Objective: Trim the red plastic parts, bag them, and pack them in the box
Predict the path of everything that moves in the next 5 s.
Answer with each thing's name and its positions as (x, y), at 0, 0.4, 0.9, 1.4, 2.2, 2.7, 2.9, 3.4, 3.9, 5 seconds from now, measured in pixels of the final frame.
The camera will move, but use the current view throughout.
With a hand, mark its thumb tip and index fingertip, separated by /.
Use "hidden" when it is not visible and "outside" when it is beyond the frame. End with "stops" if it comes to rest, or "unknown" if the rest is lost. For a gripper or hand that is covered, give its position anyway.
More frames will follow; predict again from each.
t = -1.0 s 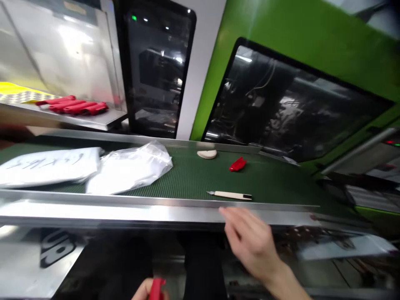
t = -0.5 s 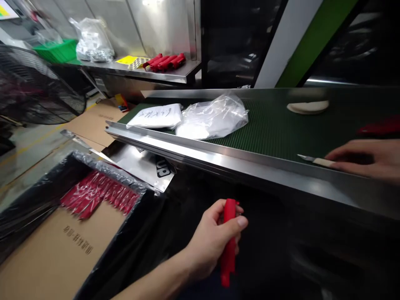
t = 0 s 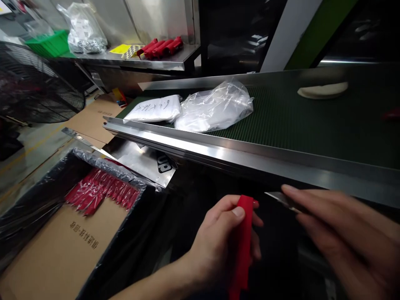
craft knife with cream handle: (286, 202) (267, 204) (264, 205) (268, 207) (273, 225) (277, 237) (271, 212) (272, 214) (270, 220) (303, 230)
red plastic housing: (242, 246) (241, 247) (241, 247) (244, 250) (235, 237) (230, 225) (234, 243) (239, 248) (236, 266) (235, 268)
left hand: (242, 207)/(256, 212) (242, 213)/(252, 220) (242, 212)/(253, 218) (243, 213)/(255, 221) (236, 199)/(251, 199) (237, 189)/(238, 187) (272, 244)/(249, 216) (275, 246)/(255, 225) (270, 255)/(262, 230) (263, 245)/(284, 261)
right hand: (301, 228)/(283, 198) (297, 230)/(272, 205) (292, 230)/(266, 207) (298, 229)/(274, 208) unknown

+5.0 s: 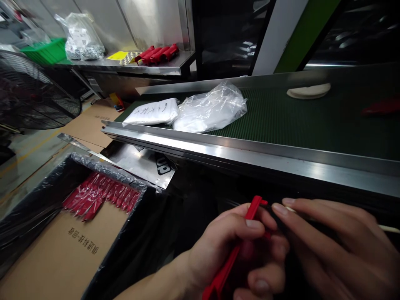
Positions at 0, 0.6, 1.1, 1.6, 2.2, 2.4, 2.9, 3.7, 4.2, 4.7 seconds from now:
craft knife with cream handle: (294, 212) (380, 174) outside outside outside outside (321, 221) (281, 228) (288, 226) (295, 224)
red plastic housing: (236, 250) (238, 261) (286, 114) (312, 106) (296, 120) stops
red plastic housing: (383, 108) (383, 108) (383, 108) outside outside (289, 195) (258, 266) (252, 272) (247, 243) (242, 237)
left hand: (260, 226)/(278, 238) (253, 229)/(263, 233) (311, 118)/(303, 103) (322, 113)/(314, 98) (322, 109)/(317, 117) (319, 149)/(289, 140) (262, 205)/(276, 235) (251, 206)/(274, 243) (240, 180)/(268, 221) (277, 218)/(257, 207)

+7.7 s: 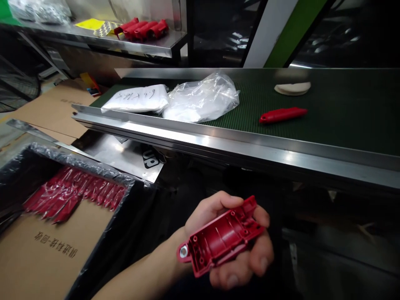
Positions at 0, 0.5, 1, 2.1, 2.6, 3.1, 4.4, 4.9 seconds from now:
craft knife with cream handle: hidden hidden hidden (303, 242) (317, 241) (265, 250) (363, 120) (312, 136)
red plastic housing: (222, 238) (226, 234) (240, 273) (242, 288) (247, 283) (239, 209) (196, 181) (166, 183)
left hand: (237, 199)/(271, 223) (235, 198)/(276, 222) (253, 227)/(307, 283) (258, 241)/outside (259, 239)/(311, 295) (230, 173)/(256, 175) (193, 153)/(200, 152) (172, 167)/(175, 171)

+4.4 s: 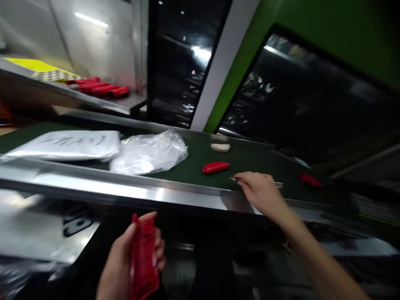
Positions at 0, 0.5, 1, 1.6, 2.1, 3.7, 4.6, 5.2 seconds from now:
craft knife with cream handle: (256, 182) (233, 191) stops
red plastic housing: (144, 258) (100, 274) (100, 280) (146, 265) hidden outside outside hidden
small clear plastic bag: hidden (163, 159) (167, 173) (159, 265) (167, 251) outside outside hidden
left hand: (143, 221)/(153, 214) (112, 247)/(118, 245) (120, 248)/(120, 240) (152, 273)/(143, 244) (149, 265)/(145, 258) outside unknown
right hand: (243, 182)/(236, 180) (163, 166)/(168, 167) (164, 168)/(163, 170) (156, 258)/(155, 248) unknown

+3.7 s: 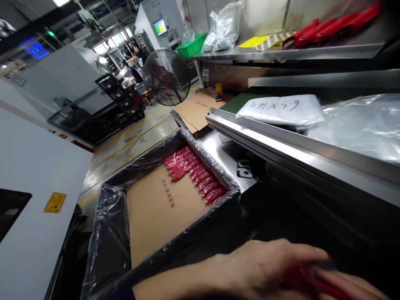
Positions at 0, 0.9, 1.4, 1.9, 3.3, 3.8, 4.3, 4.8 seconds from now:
red plastic housing: hidden hidden hidden hidden (357, 230) outside outside outside
red plastic housing: (316, 281) (179, 178) hidden hidden hidden hidden hidden hidden
small clear plastic bag: (317, 277) (179, 178) hidden hidden hidden hidden hidden hidden
left hand: outside/(323, 252) (171, 175)/(170, 179) unknown

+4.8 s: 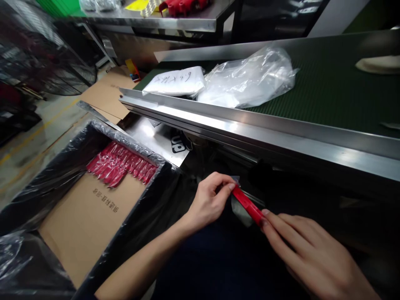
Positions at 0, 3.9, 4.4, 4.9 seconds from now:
craft knife with cream handle: (394, 127) (394, 127) outside (313, 168)
red plastic housing: hidden (300, 223) (232, 207) (242, 218)
left hand: (234, 185)/(236, 187) (362, 228)/(389, 181) (276, 184)/(255, 180) (252, 183)/(263, 186)

